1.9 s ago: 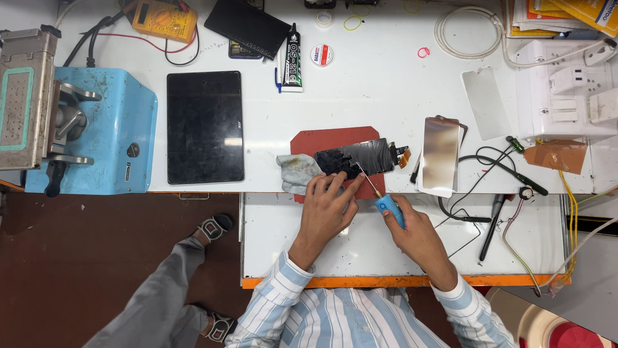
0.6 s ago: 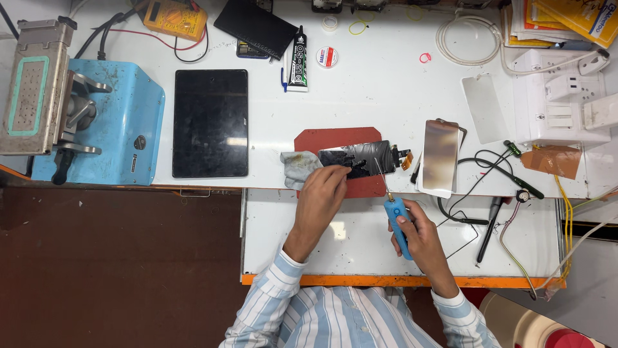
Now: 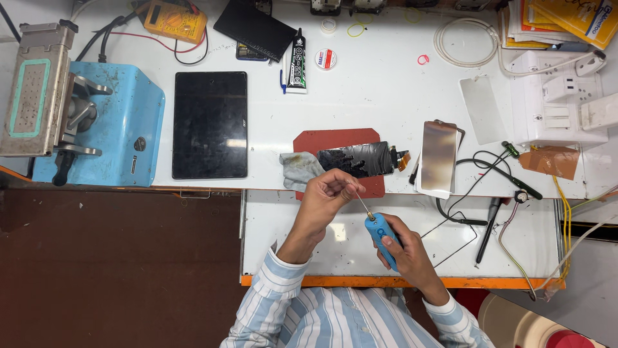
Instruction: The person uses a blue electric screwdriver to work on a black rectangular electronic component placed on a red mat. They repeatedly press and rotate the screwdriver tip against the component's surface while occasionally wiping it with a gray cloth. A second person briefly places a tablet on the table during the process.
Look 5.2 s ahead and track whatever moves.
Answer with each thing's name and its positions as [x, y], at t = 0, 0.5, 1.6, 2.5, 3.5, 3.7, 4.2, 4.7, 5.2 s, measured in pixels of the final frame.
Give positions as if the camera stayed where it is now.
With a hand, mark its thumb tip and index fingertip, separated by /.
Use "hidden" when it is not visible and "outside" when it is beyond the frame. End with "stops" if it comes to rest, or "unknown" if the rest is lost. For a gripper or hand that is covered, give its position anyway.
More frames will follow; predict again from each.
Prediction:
blue electric screwdriver: [381, 233] [379, 236] [397, 197] [398, 196] [400, 197] [403, 197] [400, 198] [404, 196] [397, 201]
left hand: [356, 187]/[355, 188] [320, 156]/[318, 161] [352, 193]/[354, 175] [354, 192]/[357, 171] stops
right hand: [383, 235]/[372, 221] [379, 239]/[370, 225] [394, 204]/[394, 183] [395, 201]/[397, 184] [396, 201]/[401, 182] [400, 203]/[405, 185] [397, 203]/[401, 184] [401, 199]/[408, 184] [394, 204]/[398, 185]

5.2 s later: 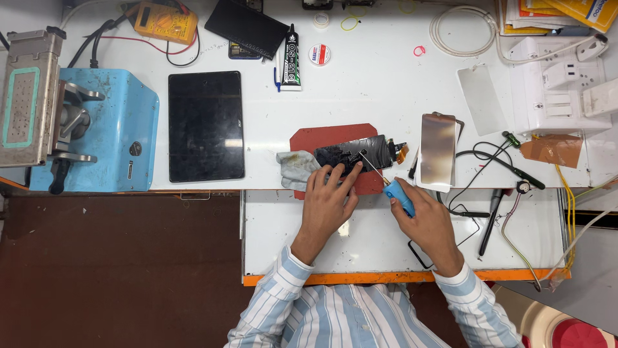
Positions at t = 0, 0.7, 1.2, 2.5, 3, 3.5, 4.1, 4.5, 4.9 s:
blue electric screwdriver: [398, 195] [401, 187] [400, 186] [398, 186] [395, 191] [384, 212] [374, 214] [370, 211] [379, 213]
left hand: [352, 190]/[358, 165] [351, 189]/[354, 164] [352, 189]/[355, 164] [352, 190]/[354, 164] [350, 184]/[349, 165] [356, 171]/[358, 170] [355, 161]/[356, 166] [325, 151]/[329, 156] [265, 115]/[267, 126]
right hand: [394, 199]/[398, 179] [397, 194]/[396, 173] [396, 193]/[395, 171] [392, 192]/[393, 170] [387, 195]/[389, 172] [385, 214]/[376, 196] [381, 211]/[364, 201] [374, 213]/[362, 195] [381, 209]/[374, 196]

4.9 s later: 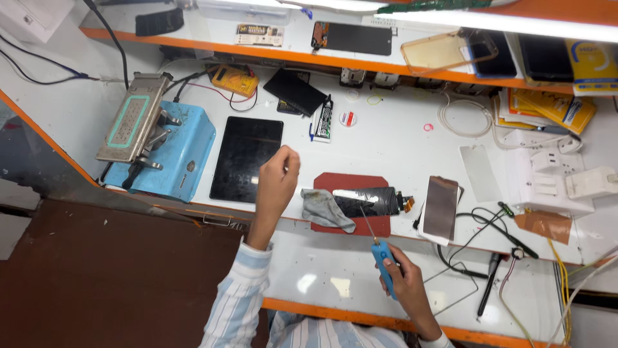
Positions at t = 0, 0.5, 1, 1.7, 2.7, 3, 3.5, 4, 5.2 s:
blue electric screwdriver: [383, 261] [390, 253] [376, 235] [373, 232] [373, 231] [373, 232] [373, 233] [372, 232] [381, 239]
left hand: [299, 158]/[298, 167] [336, 203]/[342, 192] [342, 224]/[345, 209] [353, 226]/[356, 205] [353, 225]/[356, 203] [351, 225]/[353, 204] [351, 226]/[354, 203] [349, 222]/[351, 204] [325, 196]/[331, 181]
right hand: [385, 257]/[380, 246] [387, 252]/[388, 242] [373, 240]/[379, 228] [370, 235]/[378, 229] [369, 236]/[377, 226] [370, 235]/[376, 225] [369, 234]/[377, 225] [369, 236]/[375, 227] [378, 241]/[383, 232]

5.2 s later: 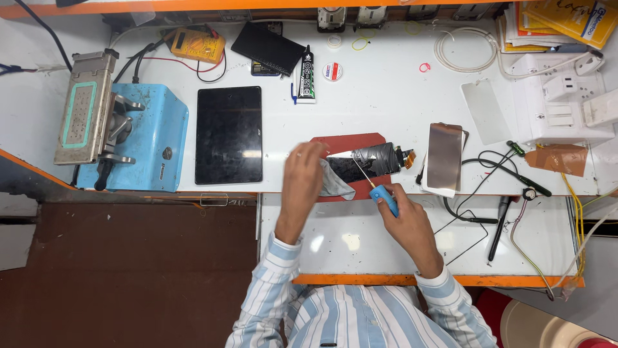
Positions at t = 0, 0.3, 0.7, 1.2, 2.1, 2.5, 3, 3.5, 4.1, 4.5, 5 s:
blue electric screwdriver: [383, 198] [382, 198] [381, 196] [377, 197] [379, 196] [381, 194] [384, 195] [386, 194] [388, 205] [378, 212] [374, 212]
left hand: [319, 162]/[323, 145] [360, 191]/[361, 175] [359, 192]/[358, 173] [360, 193]/[360, 172] [361, 196]/[362, 167] [363, 195]/[365, 165] [364, 195]/[366, 165] [365, 194]/[369, 165] [355, 170]/[355, 165] [350, 162]/[354, 165] [304, 136]/[300, 140]
right hand: [380, 201]/[385, 191] [378, 201]/[384, 192] [375, 199]/[383, 191] [374, 198]/[381, 192] [378, 198]/[384, 191] [380, 197]/[386, 192] [382, 199]/[387, 193] [383, 198]/[388, 193] [387, 200]/[388, 191] [380, 208]/[375, 196] [372, 208]/[371, 197]

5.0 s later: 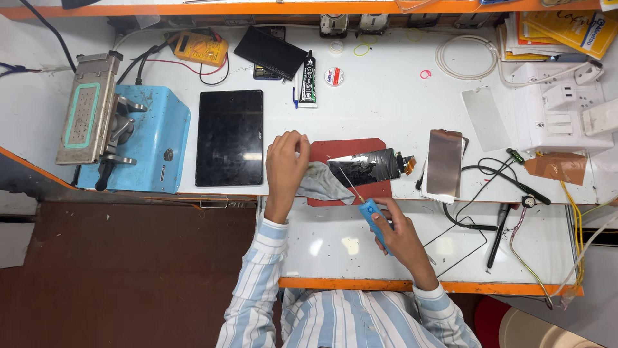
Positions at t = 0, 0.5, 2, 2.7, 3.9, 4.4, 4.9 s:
blue electric screwdriver: [374, 217] [387, 213] [384, 206] [383, 204] [381, 198] stops
left hand: [305, 140]/[301, 144] [293, 137]/[299, 118] [362, 196]/[359, 175] [361, 196]/[359, 173] [362, 197]/[359, 172] [362, 197]/[361, 173] [363, 197]/[364, 174]
right hand: [372, 213]/[371, 202] [386, 209]/[385, 198] [380, 207]/[384, 200] [379, 206]/[384, 199] [377, 200]/[382, 195] stops

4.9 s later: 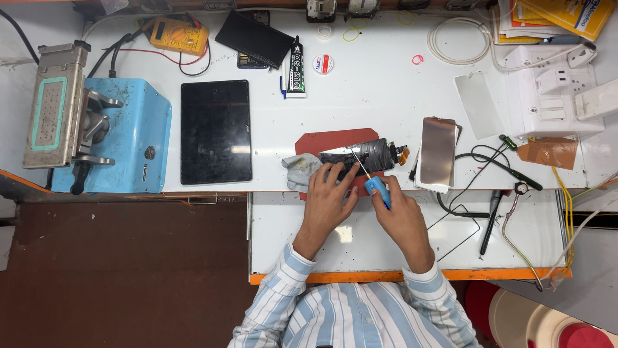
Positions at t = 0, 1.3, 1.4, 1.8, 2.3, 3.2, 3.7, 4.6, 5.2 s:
blue electric screwdriver: [378, 189] [401, 193] [401, 193] [400, 190] [400, 187] [399, 188] [398, 190] [391, 213] [385, 222]
left hand: [356, 189]/[356, 165] [355, 189]/[360, 166] [355, 189]/[360, 166] [355, 189]/[360, 165] [356, 188]/[361, 161] [361, 186]/[364, 157] [361, 186]/[364, 156] [358, 173]/[356, 169] [220, 154]/[228, 158]
right hand: [374, 190]/[378, 183] [395, 199]/[398, 176] [394, 198]/[398, 176] [395, 196]/[398, 175] [394, 193]/[399, 174] [393, 192]/[401, 174] [392, 192]/[400, 175] [390, 214]/[386, 200] [381, 224]/[379, 209]

